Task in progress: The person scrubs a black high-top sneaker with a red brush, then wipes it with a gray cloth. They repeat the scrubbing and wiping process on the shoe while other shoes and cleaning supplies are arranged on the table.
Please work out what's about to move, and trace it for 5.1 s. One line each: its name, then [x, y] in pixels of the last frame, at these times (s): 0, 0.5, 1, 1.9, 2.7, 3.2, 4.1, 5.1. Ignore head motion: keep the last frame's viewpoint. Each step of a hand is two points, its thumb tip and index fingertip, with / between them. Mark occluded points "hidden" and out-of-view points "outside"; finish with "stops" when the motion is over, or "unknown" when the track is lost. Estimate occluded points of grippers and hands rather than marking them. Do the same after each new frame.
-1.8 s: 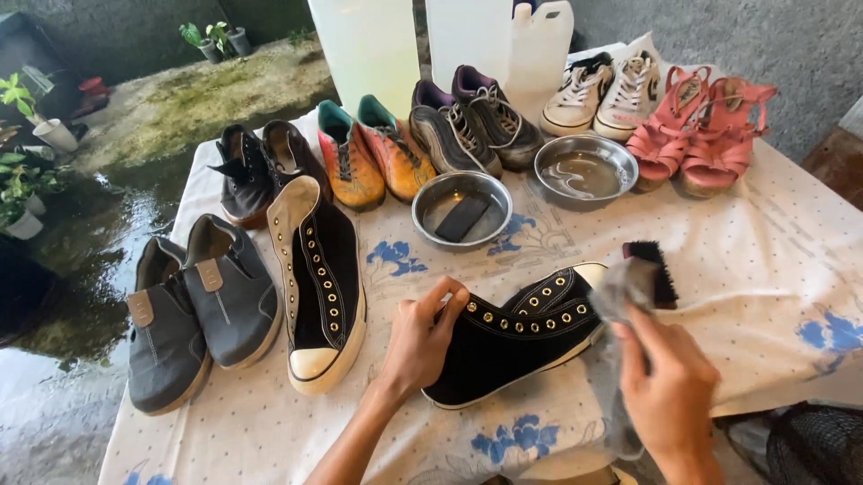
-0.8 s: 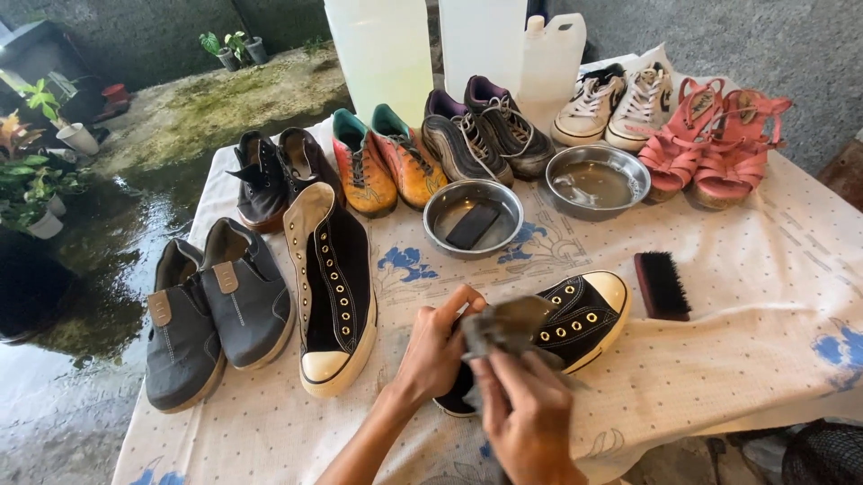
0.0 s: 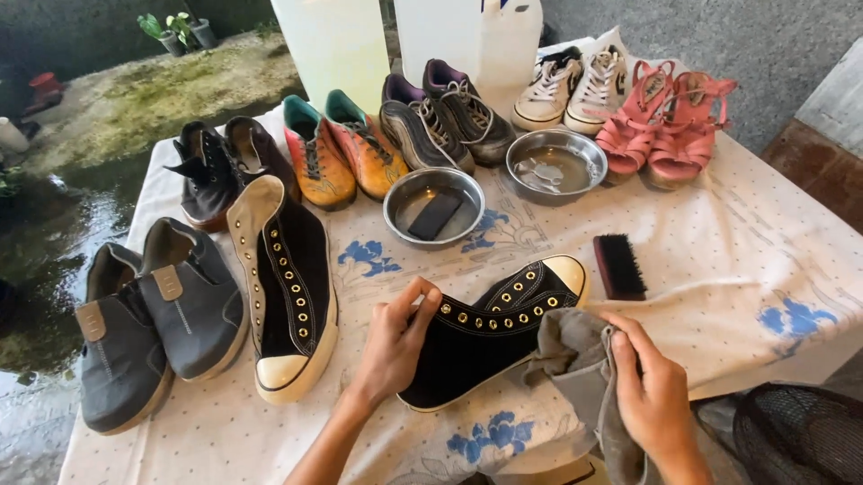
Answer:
gray cloth: [583, 364] [582, 362] [559, 349] [485, 371] [466, 389] [484, 394] [484, 433] [574, 373]
right hand: [617, 341]/[601, 319] [560, 378]/[587, 303] [585, 335]/[574, 291] [494, 374]/[493, 312] [487, 397]/[471, 329] [504, 422]/[476, 349] [528, 451]/[482, 388] [596, 353]/[594, 302]

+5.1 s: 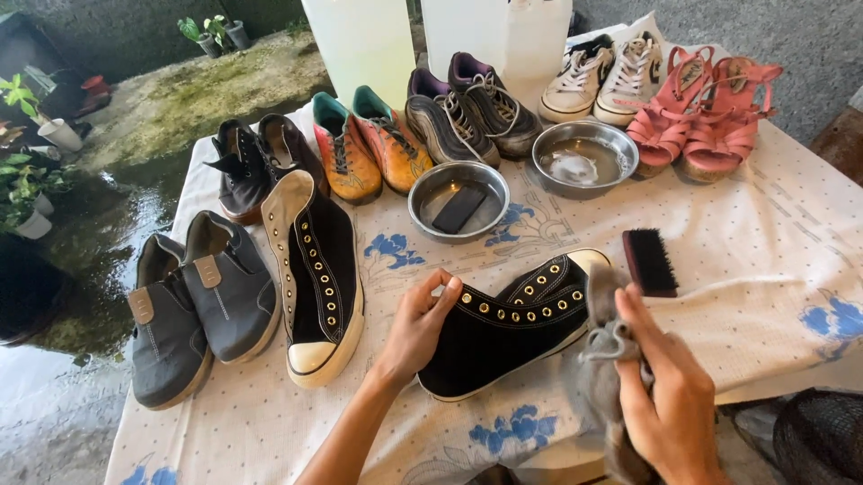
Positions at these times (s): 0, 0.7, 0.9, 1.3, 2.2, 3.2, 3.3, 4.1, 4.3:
gray cloth: [599, 366] [473, 429] [480, 424] [583, 368] [564, 402] [519, 388] [494, 395] [570, 367] [530, 389]
left hand: [459, 279]/[457, 305] [458, 278]/[458, 303] [458, 278]/[454, 305] [459, 278]/[456, 305] [456, 279]/[454, 304] [457, 280]/[457, 303] [457, 280]/[459, 301] [468, 286]/[469, 299] [469, 286]/[478, 288]
right hand: [622, 348]/[621, 296] [499, 426]/[487, 361] [494, 425]/[485, 363] [602, 346]/[601, 303] [576, 376]/[564, 335] [531, 374]/[536, 312] [507, 379]/[516, 322] [584, 349]/[586, 301] [544, 365]/[548, 309]

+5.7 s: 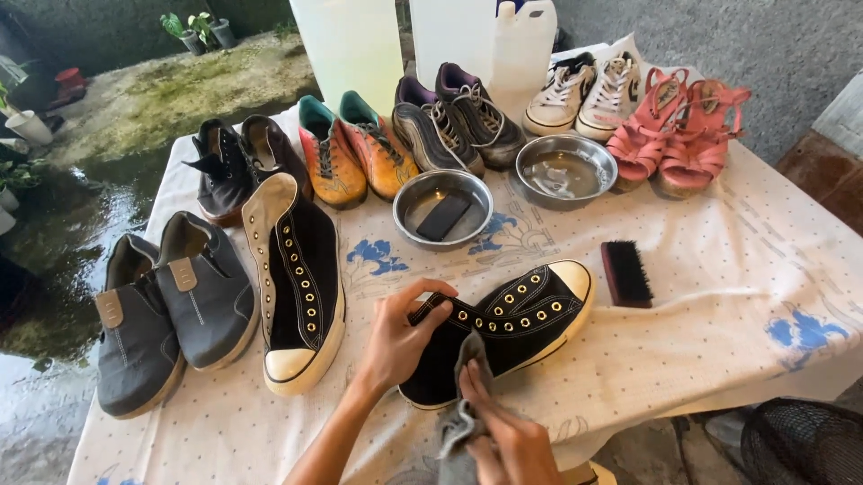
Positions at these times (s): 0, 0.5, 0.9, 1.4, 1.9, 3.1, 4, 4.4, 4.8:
black high-top sneaker: [496, 337] [487, 341] [483, 339] [496, 325] [479, 319] [458, 318] stops
gray cloth: [458, 424] [549, 364] [491, 400] [549, 399] [703, 301] [697, 296] stops
left hand: [450, 303]/[456, 297] [451, 303]/[455, 298] [450, 303]/[458, 296] [452, 304]/[459, 294] [443, 266]/[451, 262] [396, 260]/[392, 274] [388, 253]/[403, 261] stops
right hand: [466, 425]/[464, 369] [566, 332]/[554, 297] [502, 389]/[477, 386] [598, 405]/[550, 344] [681, 290]/[722, 247] [504, 298]/[514, 299] [457, 332]/[480, 277] [434, 298]/[451, 270] [434, 330]/[456, 263]

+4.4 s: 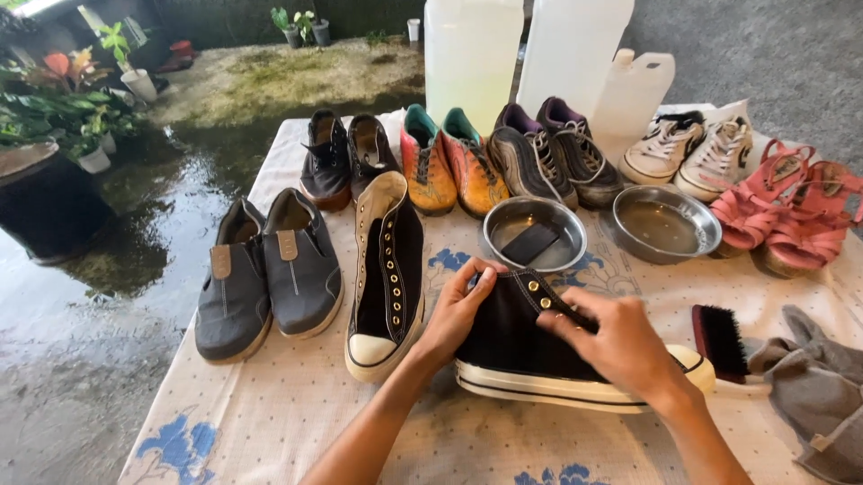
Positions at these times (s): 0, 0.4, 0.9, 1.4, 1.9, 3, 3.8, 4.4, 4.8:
black high-top sneaker: [545, 345] [544, 345] [542, 345] [546, 346] [549, 348] [544, 352] [551, 356] [570, 361] [576, 366]
red brush with black bristles: [720, 342] [720, 342] [720, 342] [720, 342] [720, 342] [720, 342] [720, 342] [724, 347] [755, 315]
left hand: [493, 270]/[503, 279] [493, 270]/[502, 280] [496, 271]/[505, 283] [517, 305]/[521, 274] [523, 321]/[526, 305] [513, 300]/[523, 283] [516, 303]/[527, 284] [515, 292]/[513, 243] [515, 297]/[523, 268]
right hand: [541, 322]/[551, 298] [527, 353]/[553, 291] [527, 357]/[561, 287] [544, 324]/[557, 285] [547, 324]/[549, 293] [551, 358]/[531, 351] [576, 326]/[569, 268] [706, 374]/[750, 342] [742, 327]/[815, 296]

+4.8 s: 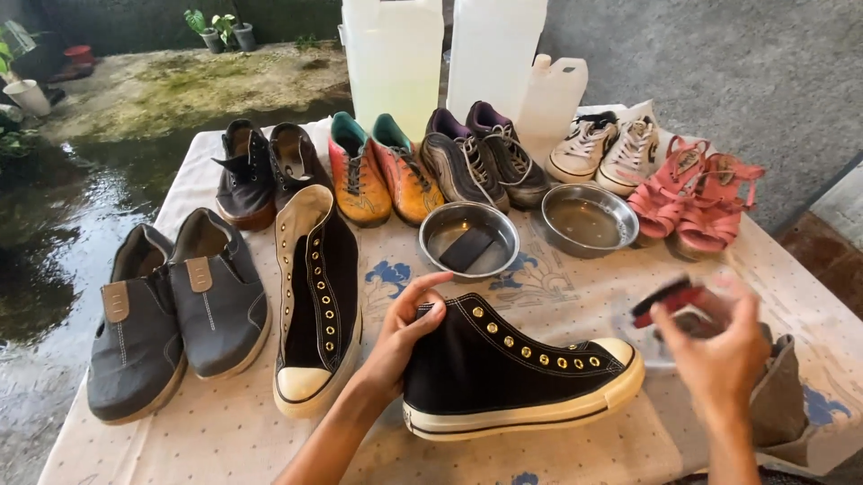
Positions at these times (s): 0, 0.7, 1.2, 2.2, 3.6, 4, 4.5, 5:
red brush with black bristles: [666, 300] [472, 209] [444, 238] [445, 243] [464, 211] [466, 204] [467, 211] [463, 228]
left hand: [445, 309]/[452, 278] [449, 314]/[450, 307] [449, 313]/[450, 307] [452, 314]/[451, 310] [458, 320]/[457, 315] [458, 316]/[457, 312] [449, 304]/[459, 304] [450, 305]/[461, 304]
right hand: [657, 313]/[712, 279] [470, 226]/[457, 192] [460, 240]/[426, 228] [464, 244]/[428, 235] [462, 227]/[455, 184] [469, 225]/[458, 180] [473, 231]/[459, 190] [474, 250]/[453, 210]

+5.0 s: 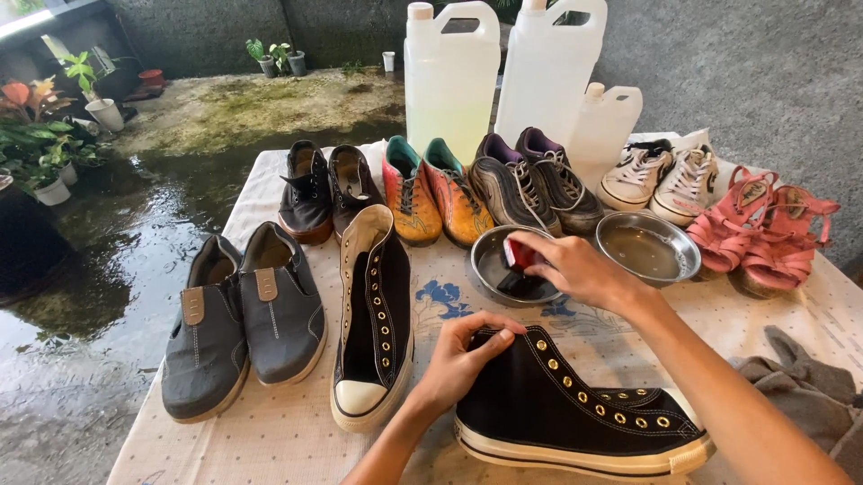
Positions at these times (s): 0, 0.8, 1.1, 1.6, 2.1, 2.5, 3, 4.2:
right hand: [530, 276]/[510, 234] [531, 276]/[498, 252] [524, 271]/[501, 247] [521, 282]/[501, 253] [533, 279]/[509, 256] [530, 277]/[506, 258] [530, 274]/[506, 255] [530, 267]/[516, 251]

